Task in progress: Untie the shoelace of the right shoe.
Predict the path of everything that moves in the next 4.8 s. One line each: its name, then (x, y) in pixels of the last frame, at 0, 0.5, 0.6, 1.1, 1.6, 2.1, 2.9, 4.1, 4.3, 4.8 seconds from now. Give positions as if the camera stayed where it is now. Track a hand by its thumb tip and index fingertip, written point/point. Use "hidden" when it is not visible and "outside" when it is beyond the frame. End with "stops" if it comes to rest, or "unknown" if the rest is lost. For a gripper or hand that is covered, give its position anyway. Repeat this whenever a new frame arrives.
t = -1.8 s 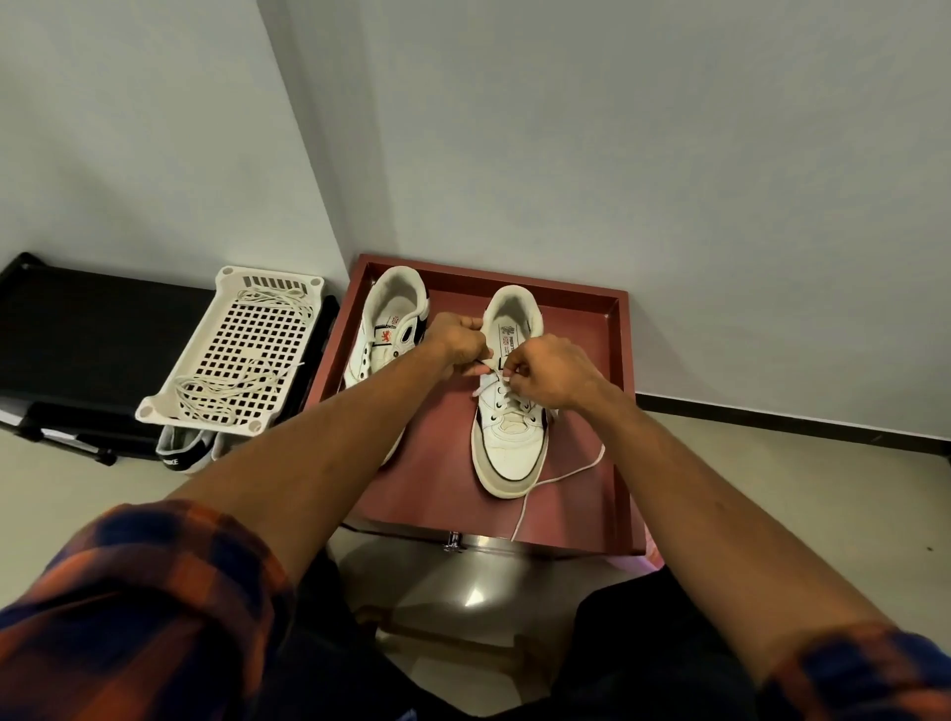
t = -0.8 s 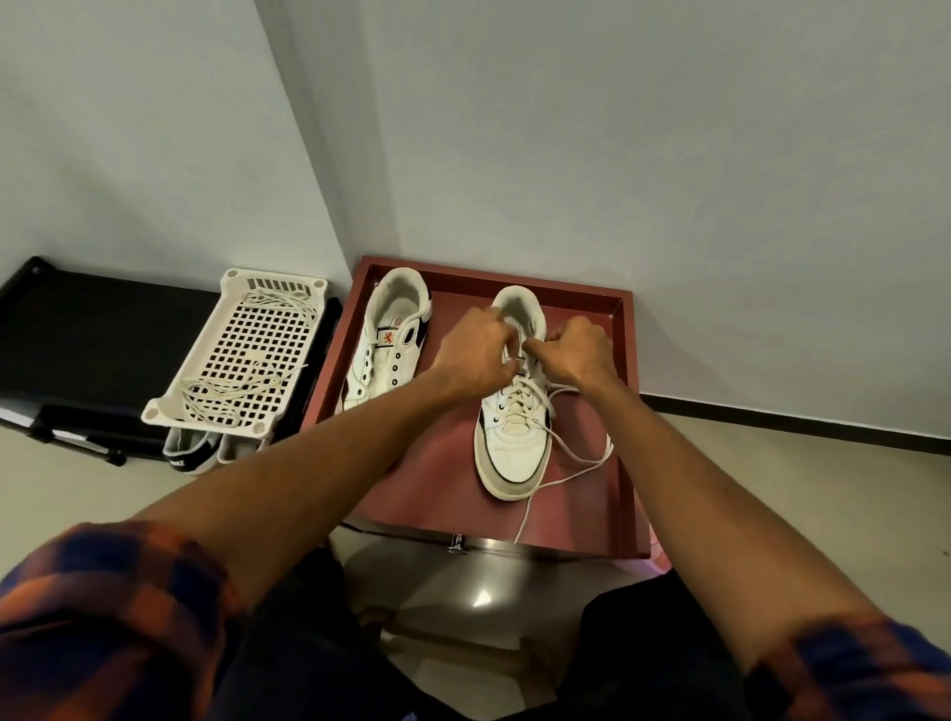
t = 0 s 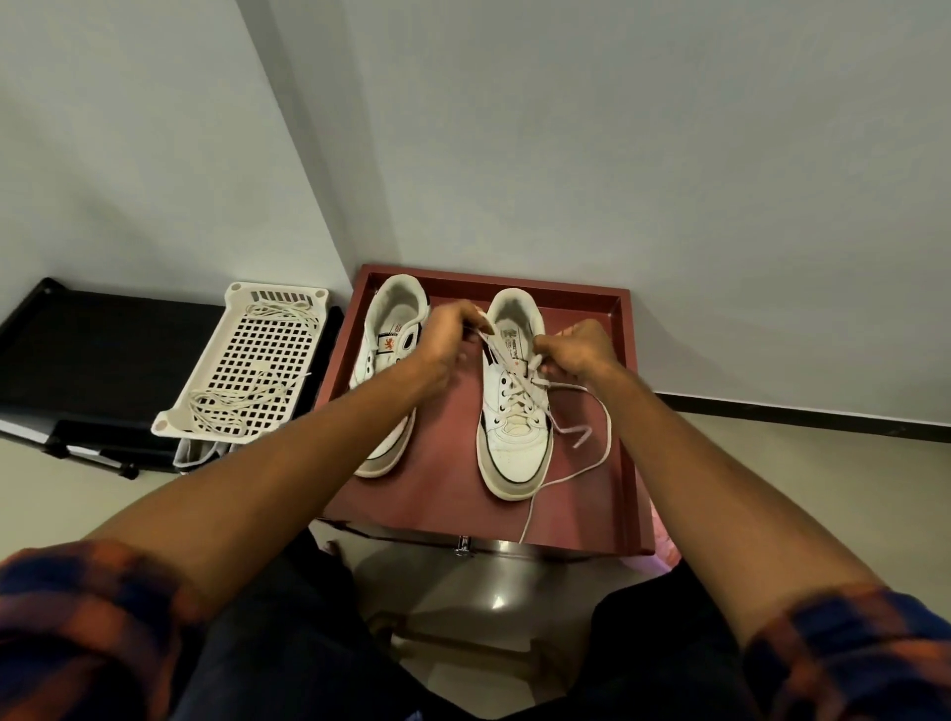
white shoelace: (528, 389) (519, 382) (521, 382) (521, 383) (521, 384) (503, 383) (523, 402) stops
left hand: (478, 326)/(490, 330) (423, 275)/(423, 284) (420, 270)/(420, 269) (483, 335)/(484, 305) (454, 318)/(468, 311) (330, 281)/(337, 262) (526, 386)/(520, 373) (487, 377)/(491, 387) (492, 376)/(493, 374) (501, 383)/(505, 382)
right hand: (537, 351)/(544, 361) (533, 341)/(544, 363) (535, 341)/(542, 364) (535, 304)/(533, 291) (557, 367)/(545, 361) (533, 375)/(518, 375) (532, 347)/(538, 359) (531, 351)/(543, 349) stops

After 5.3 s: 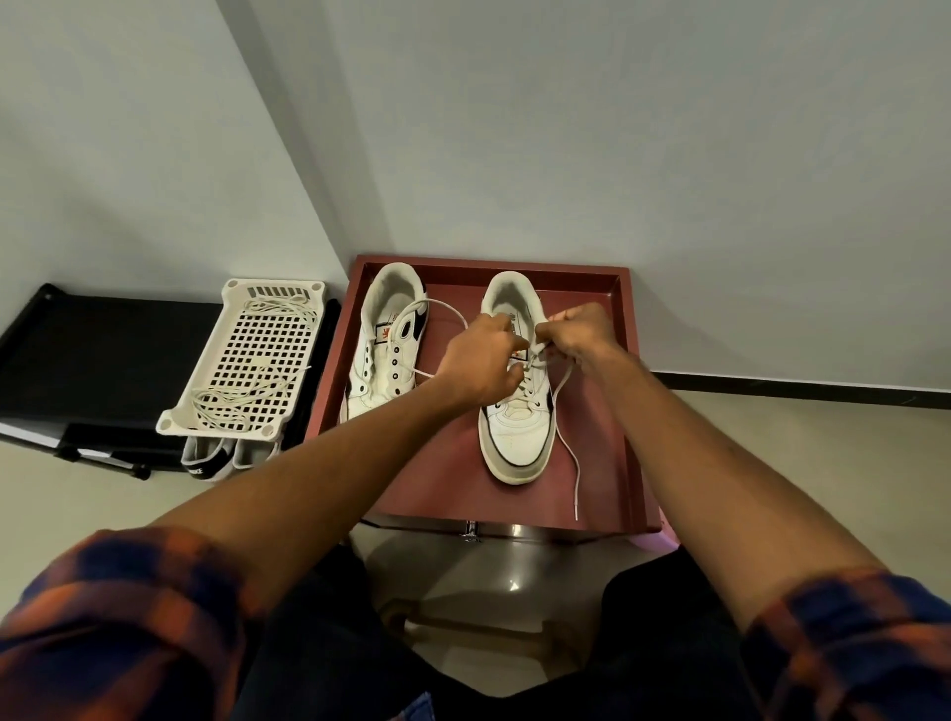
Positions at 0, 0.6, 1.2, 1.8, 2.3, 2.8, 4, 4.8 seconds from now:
left hand: (521, 363)/(523, 344) (460, 357)/(447, 367) (520, 356)/(514, 357) (512, 362)/(514, 338) (496, 359)/(501, 358) (522, 363)/(527, 348) (512, 359)/(511, 357) (507, 324)/(465, 309)

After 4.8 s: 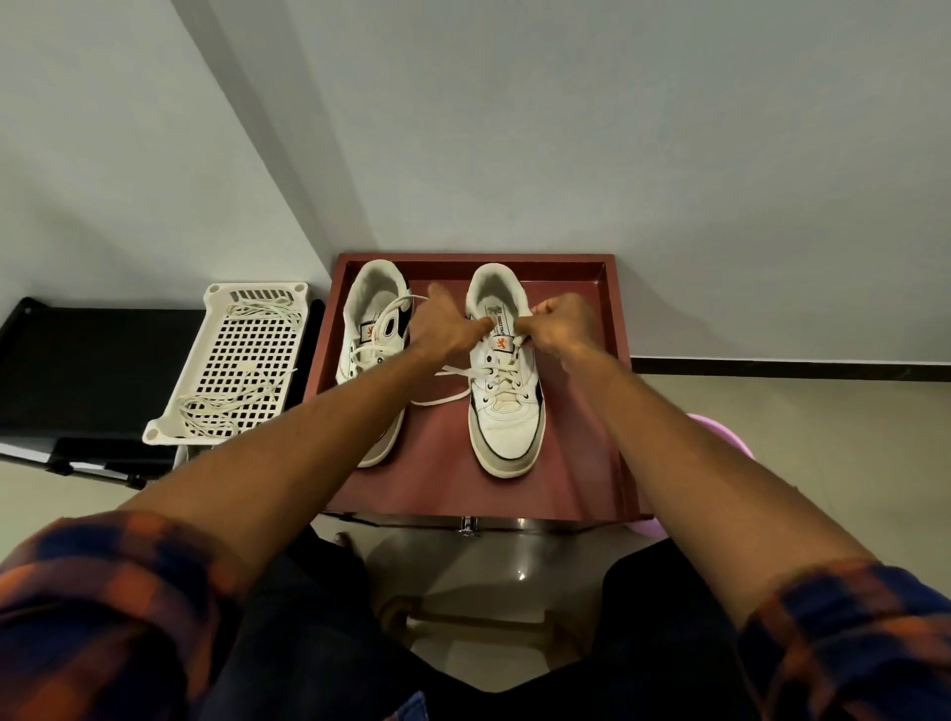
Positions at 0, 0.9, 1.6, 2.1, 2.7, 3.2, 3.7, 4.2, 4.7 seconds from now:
left hand: (491, 318)/(448, 303) (459, 339)/(473, 315) (455, 339)/(467, 314) (457, 336)/(468, 318) (460, 338)/(466, 318) stops
right hand: (512, 327)/(524, 328) (495, 366)/(499, 365) (487, 362)/(502, 376) (495, 348)/(504, 361) (493, 343)/(507, 351) (503, 331)/(514, 337) (481, 351)/(508, 367) (489, 374)/(506, 371) (513, 364)/(511, 369)

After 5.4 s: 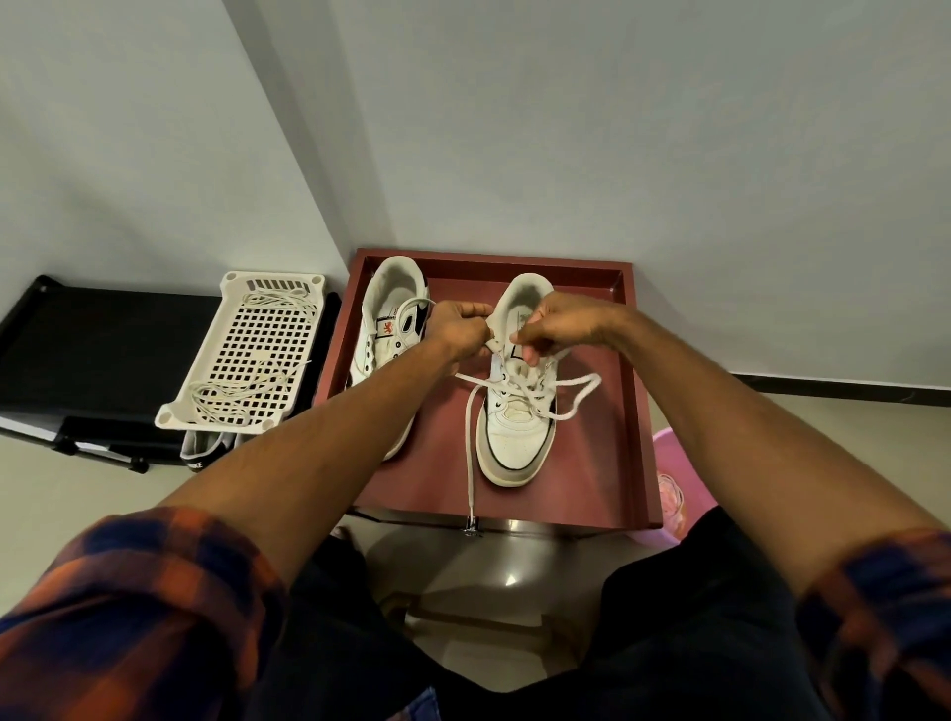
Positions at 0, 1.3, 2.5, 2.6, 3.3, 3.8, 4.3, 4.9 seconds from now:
left hand: (485, 338)/(494, 319) (490, 334)/(493, 315) (490, 343)/(499, 340) (489, 343)/(499, 339) (490, 343)/(497, 338) (490, 344)/(498, 338) (491, 344)/(500, 337) (489, 343)/(505, 334)
right hand: (514, 338)/(529, 362) (520, 376)/(523, 379) (524, 359)/(535, 368) (517, 362)/(530, 368) (518, 373)/(522, 376) (507, 372)/(520, 377) (523, 378)/(532, 376) (513, 385)/(520, 384)

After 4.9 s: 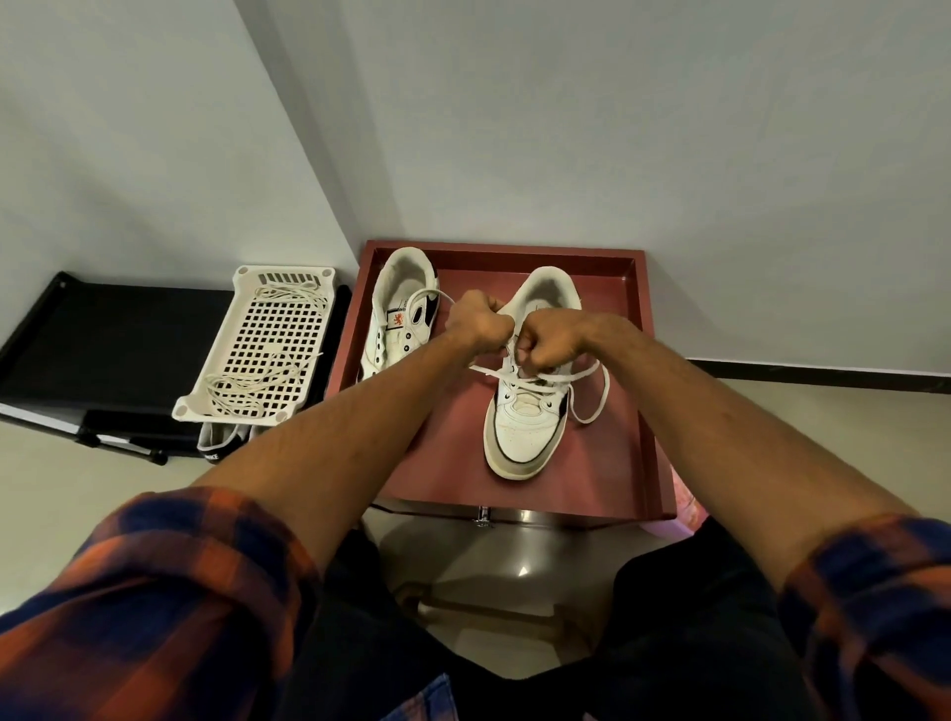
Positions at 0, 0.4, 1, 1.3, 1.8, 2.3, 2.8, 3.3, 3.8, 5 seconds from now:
left hand: (499, 333)/(516, 324) (501, 333)/(510, 320) (510, 319)/(506, 292) (533, 355)/(539, 335) (526, 354)/(519, 366) (490, 366)/(483, 377) (534, 362)/(531, 369) (473, 361)/(476, 360) (539, 354)/(534, 350) (523, 363)/(526, 360)
right hand: (524, 375)/(530, 375) (555, 331)/(567, 332) (602, 364)/(608, 372) (539, 314)/(569, 346) (552, 328)/(560, 335) (554, 330)/(565, 332) stops

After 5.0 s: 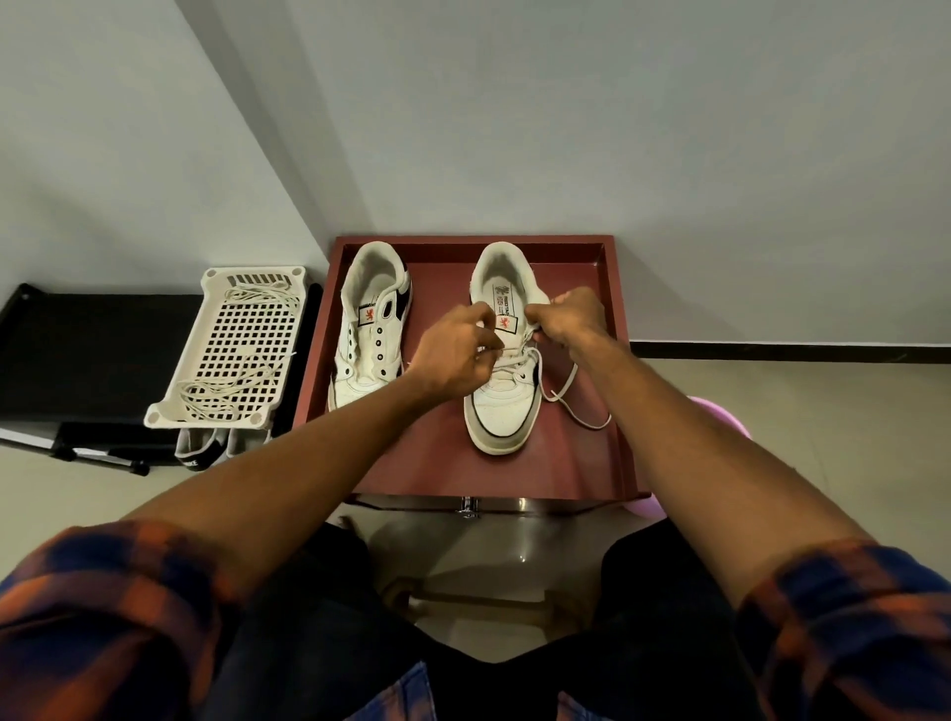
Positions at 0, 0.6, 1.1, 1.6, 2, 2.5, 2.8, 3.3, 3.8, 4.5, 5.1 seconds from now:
white shoelace: (514, 366) (516, 359) (507, 357) (516, 358) (514, 361) (502, 365) (507, 365) (498, 376) stops
left hand: (495, 353)/(497, 350) (500, 356)/(502, 335) (464, 352)/(461, 353) (499, 350)/(494, 333) (489, 355)/(484, 358) (460, 337)/(445, 325) (500, 327)/(482, 315) (467, 339)/(475, 327) (463, 337)/(476, 325) (474, 329)/(474, 320) (471, 324)/(471, 315)
right hand: (526, 314)/(537, 317) (524, 317)/(534, 319) (527, 319)/(537, 321) (525, 318)/(533, 319) (529, 322)/(537, 322) (528, 323)/(538, 321) (520, 316)/(536, 320) (497, 365)/(495, 362) (492, 363)/(497, 374) (493, 364)/(512, 364) (495, 363)/(505, 383)

